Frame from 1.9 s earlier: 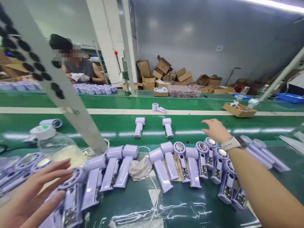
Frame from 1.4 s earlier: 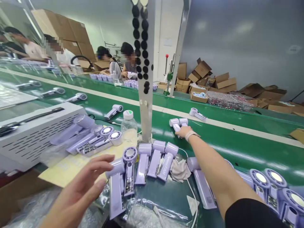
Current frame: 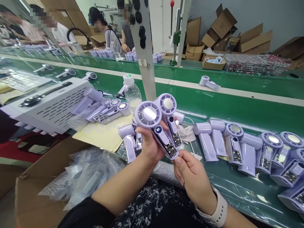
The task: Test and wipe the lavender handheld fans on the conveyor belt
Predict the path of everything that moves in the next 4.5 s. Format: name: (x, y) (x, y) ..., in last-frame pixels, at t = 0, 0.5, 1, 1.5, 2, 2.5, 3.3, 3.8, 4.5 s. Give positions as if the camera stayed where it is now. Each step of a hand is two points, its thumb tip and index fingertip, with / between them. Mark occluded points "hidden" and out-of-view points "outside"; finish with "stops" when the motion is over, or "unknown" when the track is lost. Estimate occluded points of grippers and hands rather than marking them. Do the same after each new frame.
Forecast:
lavender handheld fan: (155, 128) (142, 129) (143, 132) (168, 127) (180, 133) (178, 134) (178, 134) (179, 135) (194, 146)
lavender handheld fan: (170, 119) (162, 121) (161, 122) (204, 128) (208, 136) (206, 138) (209, 139) (212, 141) (218, 153)
white charging cable: (192, 149) (191, 149) (190, 148) (185, 172) stops
left hand: (137, 126)/(166, 130) (125, 126)/(157, 133) (127, 128)/(158, 130) (163, 127)/(170, 128) (185, 150)/(183, 135) (183, 152)/(182, 135) (182, 141)/(180, 137) (182, 141)/(181, 137) (182, 141)/(183, 133)
right hand: (174, 153)/(173, 165) (174, 153)/(175, 167) (176, 150)/(173, 160) (191, 140)/(191, 131) (198, 146)/(195, 140) (198, 149)/(194, 142) (205, 144)/(198, 140) (207, 143)/(202, 140) (221, 147)/(206, 147)

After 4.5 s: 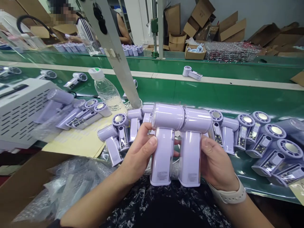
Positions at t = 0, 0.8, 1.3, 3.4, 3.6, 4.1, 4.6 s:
lavender handheld fan: (165, 141) (171, 138) (174, 139) (167, 136) (181, 152) (173, 143) (180, 135)
lavender handheld fan: (193, 142) (205, 141) (201, 141) (266, 197) (198, 190) (206, 198) (207, 196)
left hand: (159, 136)/(163, 127) (170, 143)/(175, 126) (172, 145)/(169, 133) (179, 146)/(153, 108) (176, 150)/(170, 139) (178, 121)/(169, 108) (184, 111)/(173, 103)
right hand: (199, 136)/(186, 137) (215, 133)/(201, 131) (201, 130)/(196, 123) (255, 220)/(244, 153) (194, 175)/(182, 167) outside/(189, 170) outside/(189, 170)

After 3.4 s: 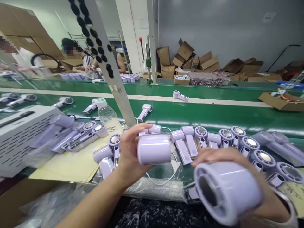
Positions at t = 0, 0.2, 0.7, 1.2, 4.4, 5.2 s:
lavender handheld fan: (154, 149) (166, 163) (161, 156) (166, 149) (192, 152) (92, 137)
lavender handheld fan: (223, 190) (184, 199) (188, 203) (190, 201) hidden hidden
left hand: (165, 158)/(144, 129) (164, 163)/(156, 151) (163, 138)/(158, 127) (168, 129)/(161, 123) (124, 154)/(123, 154) (86, 151)/(84, 152)
right hand: (218, 211)/(209, 158) (183, 187)/(169, 177) outside/(175, 179) outside/(176, 180) (195, 142)/(191, 136) (171, 166)/(167, 157)

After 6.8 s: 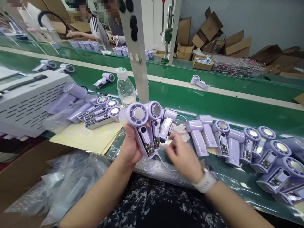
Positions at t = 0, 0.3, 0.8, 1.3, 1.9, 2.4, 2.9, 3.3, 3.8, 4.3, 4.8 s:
lavender handheld fan: (141, 128) (134, 126) (151, 126) (142, 129) (146, 136) (145, 138) (161, 140) (168, 128) (173, 134) (173, 135) (175, 135)
lavender handheld fan: (155, 120) (149, 117) (165, 117) (160, 121) (162, 125) (161, 126) (171, 117) (197, 136) (205, 140) (209, 140) (210, 141)
white charging cable: (167, 167) (157, 159) (186, 146) (187, 147) (187, 148) (186, 148) (180, 170) stops
left hand: (127, 122)/(147, 126) (115, 121)/(145, 127) (138, 125)/(160, 130) (125, 121)/(152, 131) (130, 136)/(158, 138) (131, 140)/(157, 140) (162, 149)/(163, 131) (174, 135)/(176, 129) (179, 136)/(177, 136) (183, 154)/(177, 140) (185, 154)/(180, 137)
right hand: (163, 148)/(162, 143) (154, 159)/(154, 164) (168, 152)/(164, 165) (168, 153)/(171, 170) (171, 149)/(170, 165) (168, 150)/(169, 165) (173, 146)/(168, 130) (184, 151)/(188, 133) (191, 154)/(194, 142) (204, 151)/(197, 145) (205, 152)/(197, 145)

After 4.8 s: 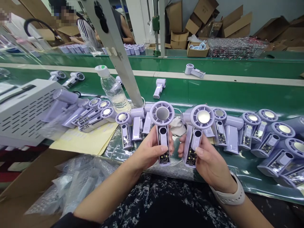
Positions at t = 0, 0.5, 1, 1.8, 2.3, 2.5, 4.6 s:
lavender handheld fan: (162, 130) (160, 128) (162, 128) (172, 135) (172, 137) (173, 135) hidden
lavender handheld fan: (197, 132) (198, 133) (198, 131) (198, 139) (203, 141) (205, 142) hidden
left hand: (171, 148)/(169, 131) (168, 136)/(166, 127) (171, 137)/(168, 131) (166, 133)/(170, 126) (184, 145)/(183, 134) (175, 134)/(181, 135) unknown
right hand: (194, 144)/(187, 137) (195, 141)/(189, 137) (197, 138)/(189, 135) (204, 135)/(189, 135) (208, 133)/(197, 139) (211, 132)/(196, 141) unknown

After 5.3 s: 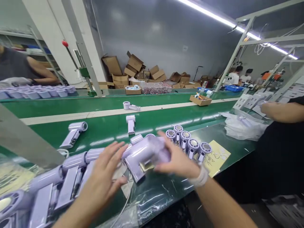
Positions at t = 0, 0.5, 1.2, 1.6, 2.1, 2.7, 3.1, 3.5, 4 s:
lavender handheld fan: (93, 161) (93, 161) (90, 169) (14, 202) outside outside outside hidden hidden
lavender handheld fan: (131, 124) (131, 124) (108, 124) (110, 150) (53, 205) outside outside (12, 215) (38, 190)
white wiping cloth: (115, 172) (115, 172) (115, 172) (115, 172) (105, 175) (69, 208) (66, 175) (47, 203) (47, 203)
white charging cable: (124, 206) (124, 206) (124, 206) (124, 206) (124, 206) (124, 206) (124, 206) (121, 179) (103, 193)
left hand: (122, 172)/(119, 150) (101, 172)/(91, 174) (101, 178)/(101, 166) (63, 186)/(72, 171) outside/(47, 216) (56, 222)/outside outside outside outside/(40, 205)

